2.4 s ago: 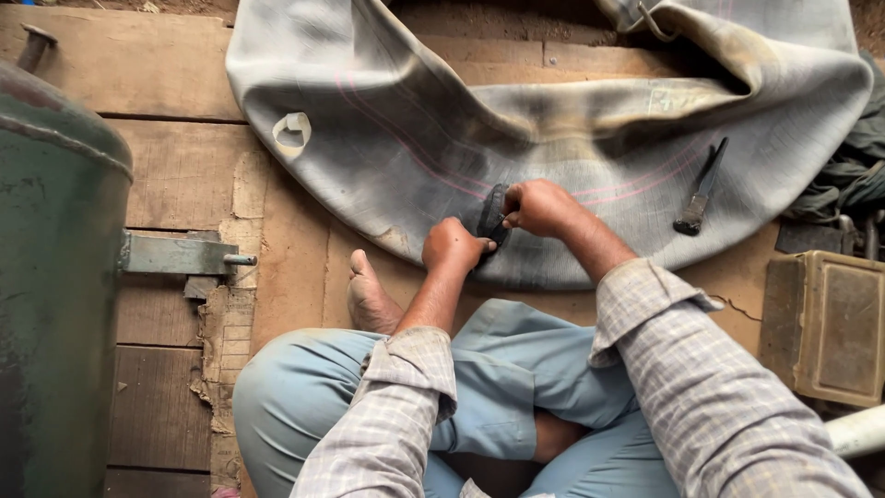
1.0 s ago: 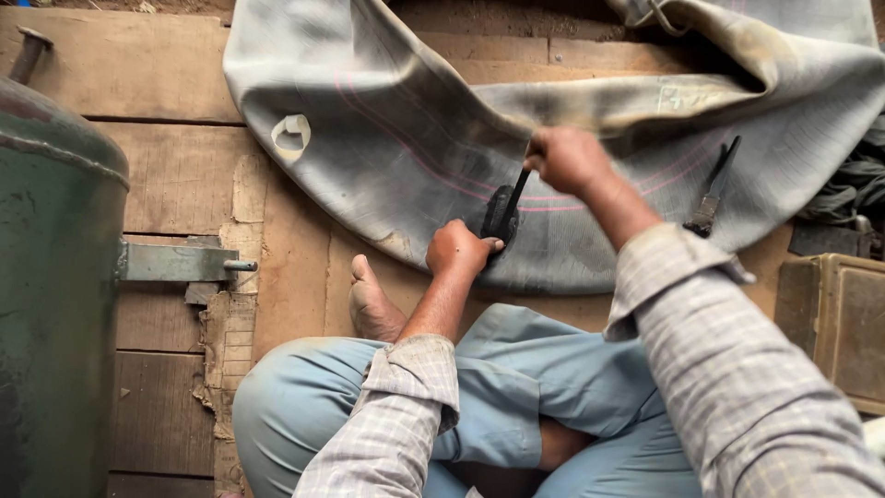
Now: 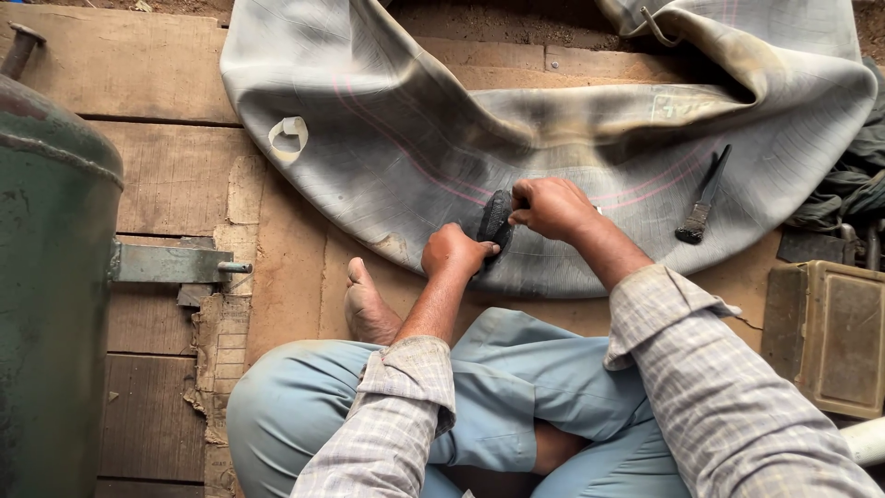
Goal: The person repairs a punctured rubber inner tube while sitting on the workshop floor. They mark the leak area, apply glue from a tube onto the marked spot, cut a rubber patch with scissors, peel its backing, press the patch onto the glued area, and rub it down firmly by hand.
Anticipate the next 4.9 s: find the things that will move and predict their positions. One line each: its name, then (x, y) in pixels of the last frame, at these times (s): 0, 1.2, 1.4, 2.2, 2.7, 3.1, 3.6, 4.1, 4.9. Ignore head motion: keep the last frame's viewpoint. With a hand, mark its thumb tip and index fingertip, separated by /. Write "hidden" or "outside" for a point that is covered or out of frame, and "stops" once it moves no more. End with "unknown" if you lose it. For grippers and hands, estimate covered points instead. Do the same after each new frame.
black rubber strip with white backing: (514, 210) (519, 177) (513, 193) stops
left hand: (498, 250)/(466, 248) (498, 248)/(464, 247) (498, 249)/(463, 246) (484, 244)/(474, 240) (488, 270)/(493, 235) (484, 272)/(488, 232) (489, 276)/(494, 230) (470, 243)/(465, 233) (487, 237)/(467, 238)
right hand: (512, 225)/(520, 211) (516, 173)/(523, 169) (511, 191)/(517, 188) (505, 205)/(506, 198) stops

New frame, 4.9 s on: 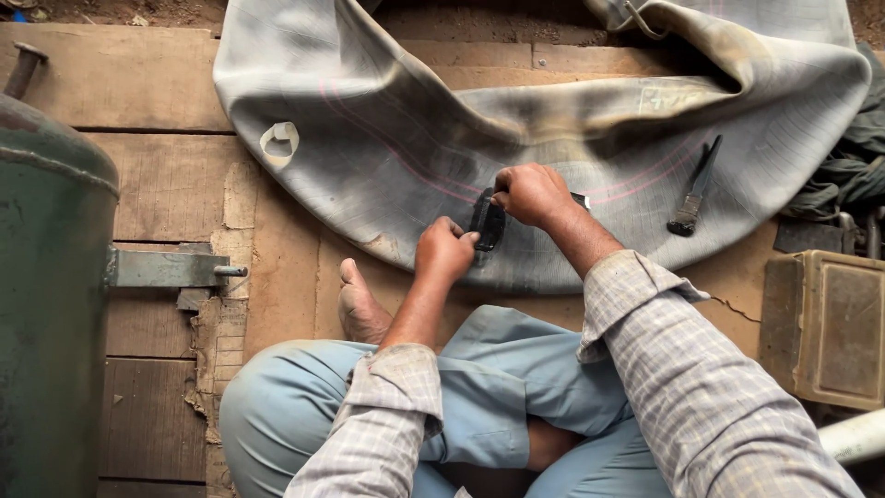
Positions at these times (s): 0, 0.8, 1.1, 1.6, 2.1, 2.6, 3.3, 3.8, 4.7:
black rubber strip with white backing: (501, 196) (502, 204) (505, 205) (507, 202) (508, 203) (510, 196) (509, 195) (510, 191) (536, 168)
left hand: (478, 236)/(458, 238) (492, 229)/(463, 221) (492, 230)/(466, 226) (492, 226)/(464, 220) (496, 228)/(464, 221) (494, 228)/(464, 220) (494, 229)/(464, 221) (485, 235)/(468, 221) (509, 196)/(503, 184)
right hand: (494, 202)/(498, 196) (498, 207)/(498, 202) (499, 204)/(503, 199) (504, 203)/(504, 200) (506, 217)/(508, 202) (504, 201)/(512, 193) (498, 206)/(504, 197) (499, 203)/(505, 194) (518, 185)/(507, 180)

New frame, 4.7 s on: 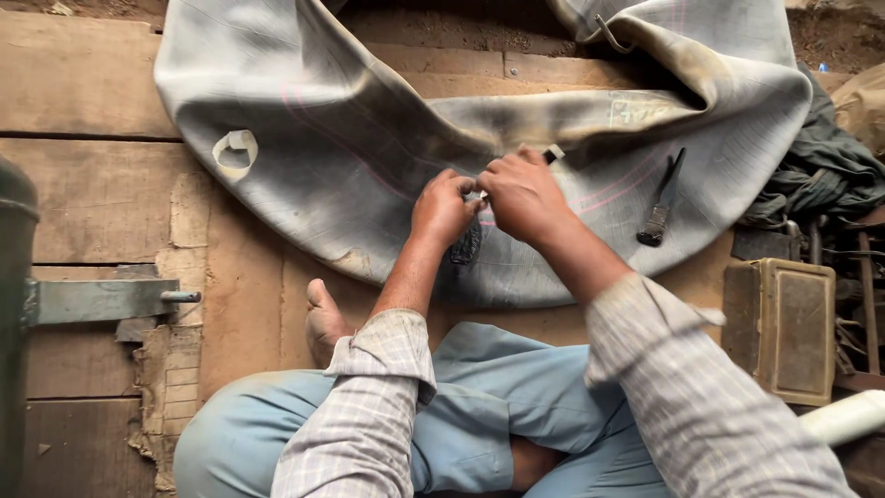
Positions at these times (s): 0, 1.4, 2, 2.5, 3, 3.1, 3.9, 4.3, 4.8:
black rubber strip with white backing: (512, 177) (487, 162) (488, 164) (486, 157) (479, 154) (480, 152) (479, 148) (480, 148) (435, 120)
large metal scissors: hidden (667, 326) (667, 326) (574, 247) (513, 211) (511, 211) (509, 210) (500, 208) (563, 211)
left hand: (484, 204)/(478, 192) (476, 194)/(472, 197) (478, 196)/(473, 198) (477, 190)/(471, 187) (473, 183)/(468, 183) (474, 182)/(470, 183) (473, 178)/(468, 177) (471, 177)/(466, 175) (437, 120)/(433, 124)
right hand: (494, 194)/(483, 189) (692, 481)/(688, 468) (731, 405)/(728, 397) (567, 287)/(609, 263) (506, 254)/(542, 217) (507, 255)/(543, 218) (504, 249)/(533, 218) (493, 253)/(531, 219) (557, 253)/(591, 241)

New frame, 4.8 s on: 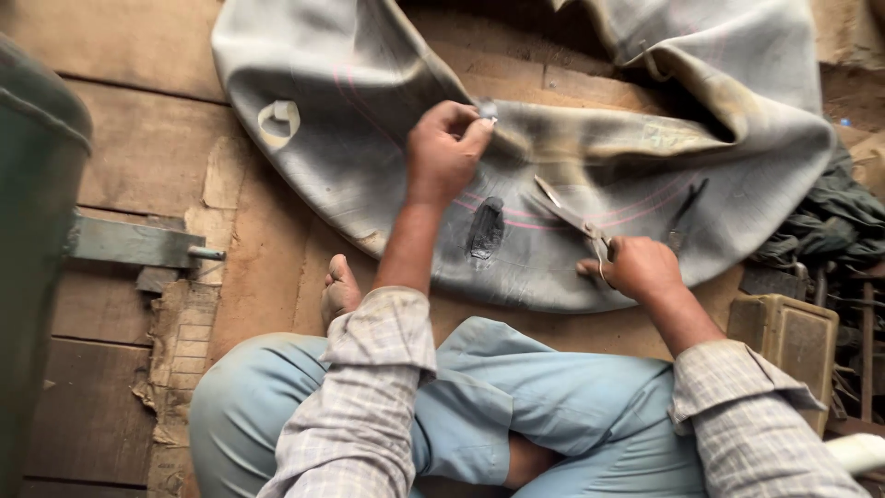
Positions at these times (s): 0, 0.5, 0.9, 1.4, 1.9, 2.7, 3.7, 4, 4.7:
black rubber strip with white backing: (484, 119) (392, 157) stops
large metal scissors: (589, 231) (576, 238) (583, 240) (554, 255) (550, 253) (543, 258) (542, 265) (550, 262) (544, 270)
left hand: (487, 120)/(481, 123) (433, 215)/(424, 188) (494, 216)/(477, 209) (483, 209)/(475, 199) (489, 275)/(477, 209) (486, 276)/(488, 216) (481, 284)/(486, 208) (484, 288)/(487, 212) (481, 293)/(485, 209)
right hand: (580, 270)/(615, 263) (565, 248)/(584, 222) (571, 232)/(567, 232) (533, 234)/(533, 240) (512, 228)/(520, 236) (505, 228)/(516, 242) (503, 240)/(515, 244) (508, 241)/(516, 238) (505, 247)/(518, 253)

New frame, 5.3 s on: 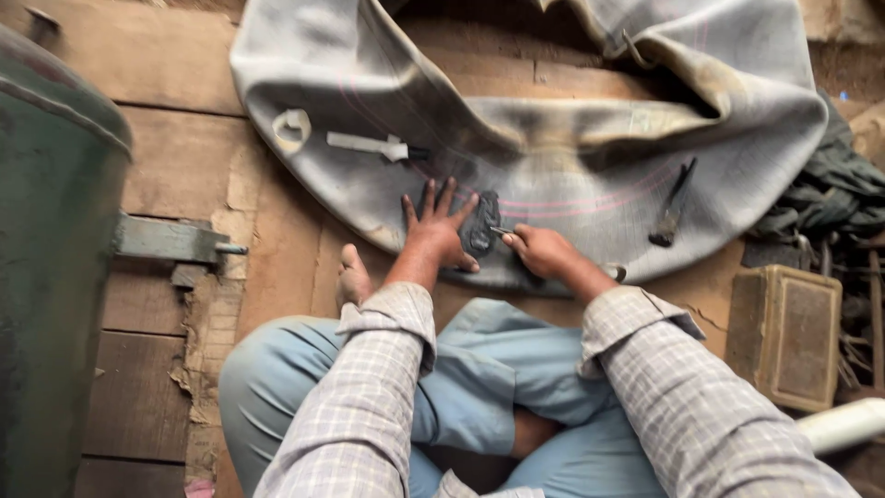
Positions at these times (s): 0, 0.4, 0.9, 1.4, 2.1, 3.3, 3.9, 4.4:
large metal scissors: (550, 252) (548, 259) (545, 262) (544, 265) (546, 267) (525, 282) (534, 269) (530, 273)
right hand: (506, 237)/(518, 242) (504, 246)/(516, 248) (501, 249)/(515, 250) (499, 252)/(513, 252) (496, 255)/(507, 257) (488, 265)/(494, 264) (484, 259)/(498, 260) (484, 254)/(497, 257)

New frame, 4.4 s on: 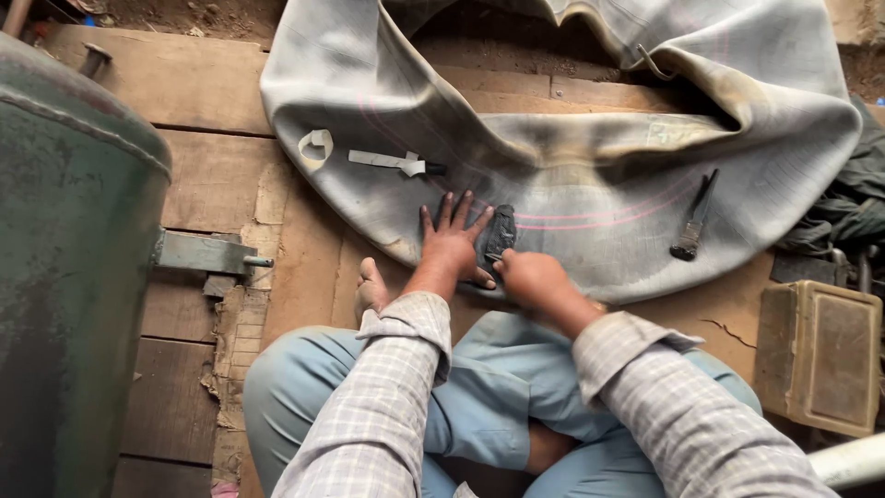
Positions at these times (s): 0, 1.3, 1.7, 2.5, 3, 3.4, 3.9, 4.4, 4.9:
large metal scissors: (545, 284) (544, 267) (555, 261) (559, 288) (567, 270) (567, 266) (572, 262) (567, 245) (568, 239)
left hand: (490, 293)/(491, 207) (490, 292)/(488, 206) (492, 295)/(490, 206) (496, 288)/(492, 204) (503, 264)/(491, 208) stops
right hand: (498, 266)/(511, 268) (497, 251)/(510, 256) (503, 245)/(517, 248) (508, 274)/(519, 276) (523, 247)/(533, 263) (522, 244)/(532, 250) (523, 237)/(536, 252) (510, 220)/(527, 228) (512, 216)/(526, 223)

